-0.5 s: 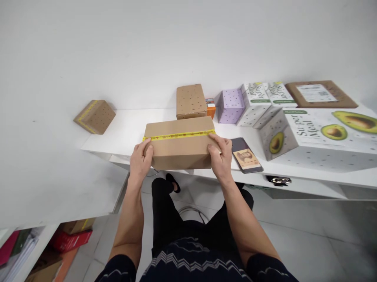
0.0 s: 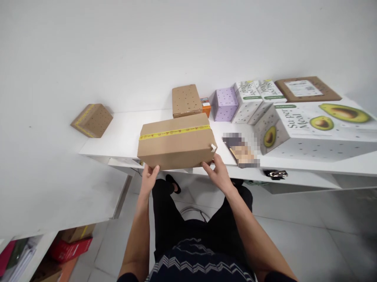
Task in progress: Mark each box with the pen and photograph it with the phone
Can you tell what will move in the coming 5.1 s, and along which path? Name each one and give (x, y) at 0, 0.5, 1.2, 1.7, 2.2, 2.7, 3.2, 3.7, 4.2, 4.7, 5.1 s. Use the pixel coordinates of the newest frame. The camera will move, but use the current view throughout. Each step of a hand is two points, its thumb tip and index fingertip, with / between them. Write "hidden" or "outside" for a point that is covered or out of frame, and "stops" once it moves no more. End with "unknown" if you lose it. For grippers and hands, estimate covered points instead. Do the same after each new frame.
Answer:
black pen: hidden hidden hidden hidden (268, 139) (211, 132) (205, 135) (205, 136) (245, 128) hidden hidden
left hand: (157, 165)/(154, 157) (145, 164)/(140, 154) (154, 161)/(138, 152) (161, 164)/(141, 152) (176, 160)/(171, 153) (186, 156)/(185, 153) stops
right hand: (203, 162)/(206, 148) (204, 159)/(206, 143) (220, 147)/(212, 145) (213, 156)/(213, 155) (245, 139)/(248, 141) (193, 139)/(194, 142) (189, 142)/(190, 144) (189, 143)/(190, 145) (227, 125)/(225, 131) (214, 152)/(213, 151) (224, 149)/(232, 144)

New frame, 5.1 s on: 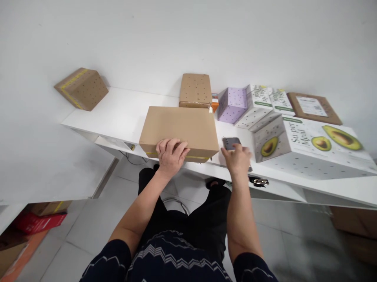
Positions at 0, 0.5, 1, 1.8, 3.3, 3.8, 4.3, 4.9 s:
smartphone with picture on its back: (236, 153) (235, 151) (244, 157) (198, 182) (195, 170) (194, 170) (201, 171) (239, 152)
right hand: (222, 149)/(231, 146) (226, 157)/(240, 149) (249, 162)/(239, 152) (211, 171)/(180, 170) (210, 160)/(184, 155) (209, 160)/(178, 153) (220, 163)/(190, 153) (233, 156)/(243, 147)

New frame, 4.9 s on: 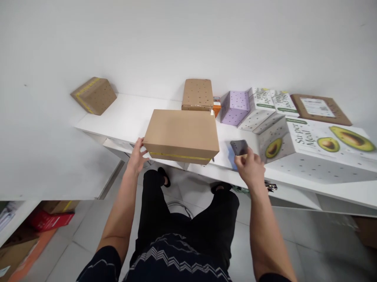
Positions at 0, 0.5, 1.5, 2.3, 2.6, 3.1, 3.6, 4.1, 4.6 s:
large plain cardboard box with yellow tape: (181, 136) (184, 137) (140, 125) (110, 99) (115, 93) stops
dotted cardboard box with shipping label: (197, 95) (197, 95) (197, 95) (197, 95) (197, 95) (195, 97) (178, 126) (177, 128) (185, 130)
left hand: (138, 137)/(146, 138) (148, 138)/(154, 138) (115, 154)/(112, 146) (120, 105)/(109, 99) (148, 108)/(143, 102) (207, 107)/(197, 96) (156, 141)/(153, 123) (159, 147)/(153, 138) (152, 139)/(153, 136)
right hand: (236, 157)/(246, 149) (229, 153)/(238, 147) (166, 132)/(162, 132) (174, 148)/(171, 149) (175, 148)/(172, 148) (176, 150)/(176, 153) (196, 144)/(195, 140) (197, 142)/(199, 134) (205, 142)/(208, 136)

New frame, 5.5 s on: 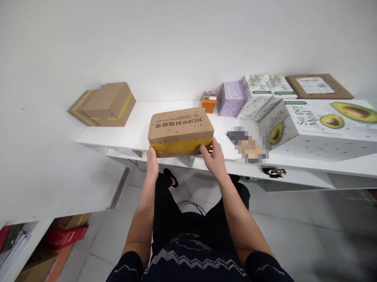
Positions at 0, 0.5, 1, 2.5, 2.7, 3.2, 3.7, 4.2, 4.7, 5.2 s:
black pen: hidden hidden hidden (214, 144) (219, 137) (226, 119) (208, 119) (205, 120) (205, 120) (220, 127)
right hand: (201, 145)/(206, 133) (210, 141)/(211, 130) (202, 149)/(204, 138) (212, 144)/(215, 147) (218, 142)/(219, 145) (211, 116)/(208, 117) (194, 123)/(195, 127) (192, 123)/(194, 127) (192, 124)/(194, 128) (213, 130)/(215, 133)

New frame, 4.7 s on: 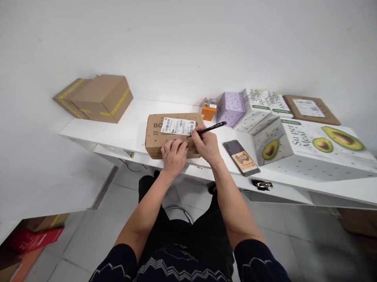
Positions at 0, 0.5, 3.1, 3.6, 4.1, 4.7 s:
black pen: (207, 130) (219, 137) (205, 148) stops
smartphone with picture on its back: (242, 157) (242, 157) (189, 161) (189, 161) (197, 163) (231, 154)
dotted cardboard box with shipping label: (176, 136) (176, 136) hidden hidden hidden (138, 115)
right hand: (192, 131)/(194, 136) (211, 140)/(212, 142) (200, 153)/(178, 150) (200, 154)/(176, 151) (212, 156)/(188, 151) (224, 157)/(231, 152)

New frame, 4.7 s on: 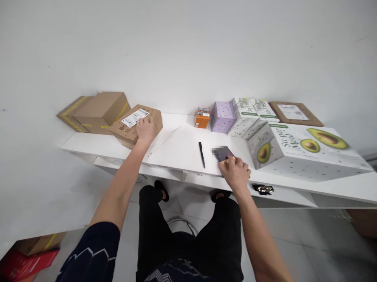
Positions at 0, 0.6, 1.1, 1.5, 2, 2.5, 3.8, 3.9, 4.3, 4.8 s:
dotted cardboard box with shipping label: (137, 127) (127, 114) stops
small orange box: (203, 118) (203, 118) (207, 112) (192, 126) (182, 148) (180, 150) (185, 153) (184, 153) stops
left hand: (150, 125)/(152, 119) (143, 119)/(143, 110) (211, 122)/(203, 111) (189, 134)/(186, 123) (181, 158)/(171, 144) (180, 161)/(168, 149) (177, 164)/(179, 154) (178, 163)/(180, 154) (180, 166)/(180, 158) (180, 164)/(180, 161)
right hand: (222, 163)/(228, 157) (220, 158)/(223, 154) (216, 164)/(211, 161) (219, 162)/(215, 160) (220, 162)/(217, 162) (220, 162)/(217, 162) (186, 164)/(184, 154) (186, 164)/(184, 155) (187, 166)/(183, 157) (188, 164)/(185, 159)

